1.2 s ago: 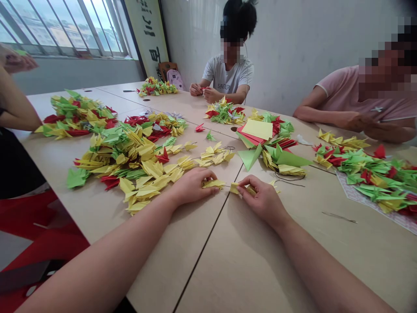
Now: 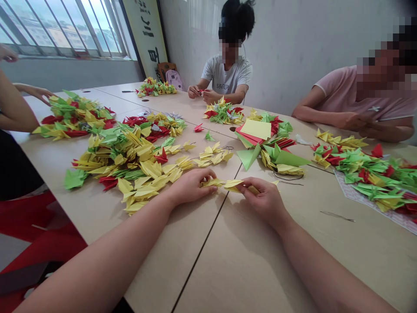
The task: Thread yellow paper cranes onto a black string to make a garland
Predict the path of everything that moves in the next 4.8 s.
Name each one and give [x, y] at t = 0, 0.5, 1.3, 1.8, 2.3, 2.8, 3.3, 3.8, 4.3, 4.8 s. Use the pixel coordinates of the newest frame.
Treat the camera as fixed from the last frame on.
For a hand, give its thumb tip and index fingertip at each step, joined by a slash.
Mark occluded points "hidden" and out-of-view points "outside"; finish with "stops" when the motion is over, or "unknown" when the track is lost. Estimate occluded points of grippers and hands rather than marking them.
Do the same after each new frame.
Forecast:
right hand: [240, 186]/[237, 186] [240, 184]/[237, 184] [235, 190]/[233, 192] [231, 193]/[232, 181] [235, 190]/[234, 187] [237, 188]/[235, 186] [237, 190]/[234, 187] [234, 195]/[230, 193] [236, 193]/[233, 191] [239, 190]/[237, 188]

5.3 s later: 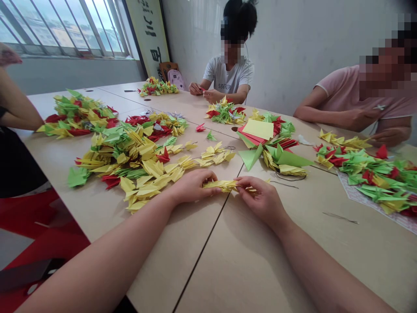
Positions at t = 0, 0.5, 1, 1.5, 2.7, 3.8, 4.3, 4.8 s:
left hand: [221, 191]/[216, 185] [222, 192]/[216, 184] [222, 191]/[216, 184] [221, 191]/[216, 184] [223, 192]/[216, 186] [223, 190]/[213, 186] [222, 190]/[214, 188] [226, 201]/[224, 192]
right hand: [240, 189]/[236, 187] [239, 190]/[235, 188] [238, 191]/[234, 189] [237, 191]/[233, 189] [239, 187]/[235, 187] [246, 183]/[242, 181] [241, 188]/[234, 186] [233, 197]/[227, 191]

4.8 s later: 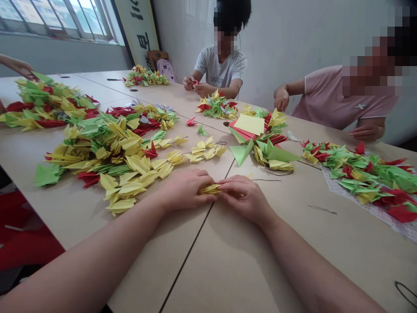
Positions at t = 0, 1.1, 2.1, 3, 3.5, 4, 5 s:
left hand: [216, 198]/[214, 189] [207, 193]/[203, 187] [221, 196]/[212, 188] [217, 196]/[217, 178] [205, 194]/[207, 184] [206, 190]/[211, 179] [206, 188]/[209, 182]
right hand: [222, 193]/[216, 188] [228, 187]/[231, 193] [228, 184]/[229, 188] [224, 188]/[218, 180] [227, 185]/[224, 185] [226, 184]/[226, 185] [225, 187]/[224, 190]

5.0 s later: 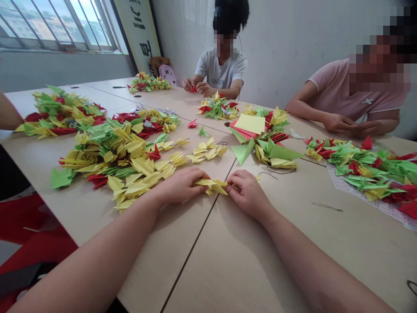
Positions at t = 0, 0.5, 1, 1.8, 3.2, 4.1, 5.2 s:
left hand: [208, 187]/[211, 181] [208, 189]/[210, 183] [213, 192]/[212, 184] [215, 197]/[216, 186] [209, 195]/[213, 185] [197, 194]/[195, 189] [215, 193]/[210, 185]
right hand: [227, 186]/[226, 189] [226, 187]/[224, 191] [225, 189]/[224, 191] [227, 190]/[224, 190] [231, 188]/[239, 198] [220, 194]/[224, 193] [228, 195]/[226, 191]

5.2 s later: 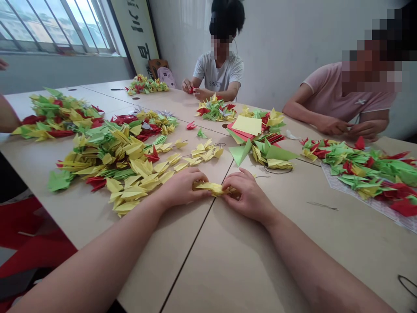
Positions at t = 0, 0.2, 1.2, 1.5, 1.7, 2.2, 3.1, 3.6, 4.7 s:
right hand: [226, 195]/[224, 192] [221, 195]/[221, 192] [220, 191]/[222, 189] [220, 192]/[222, 185] [218, 196]/[223, 192] [226, 182]/[232, 185] [228, 187]/[228, 190] [229, 187]/[229, 189] [229, 186]/[227, 186]

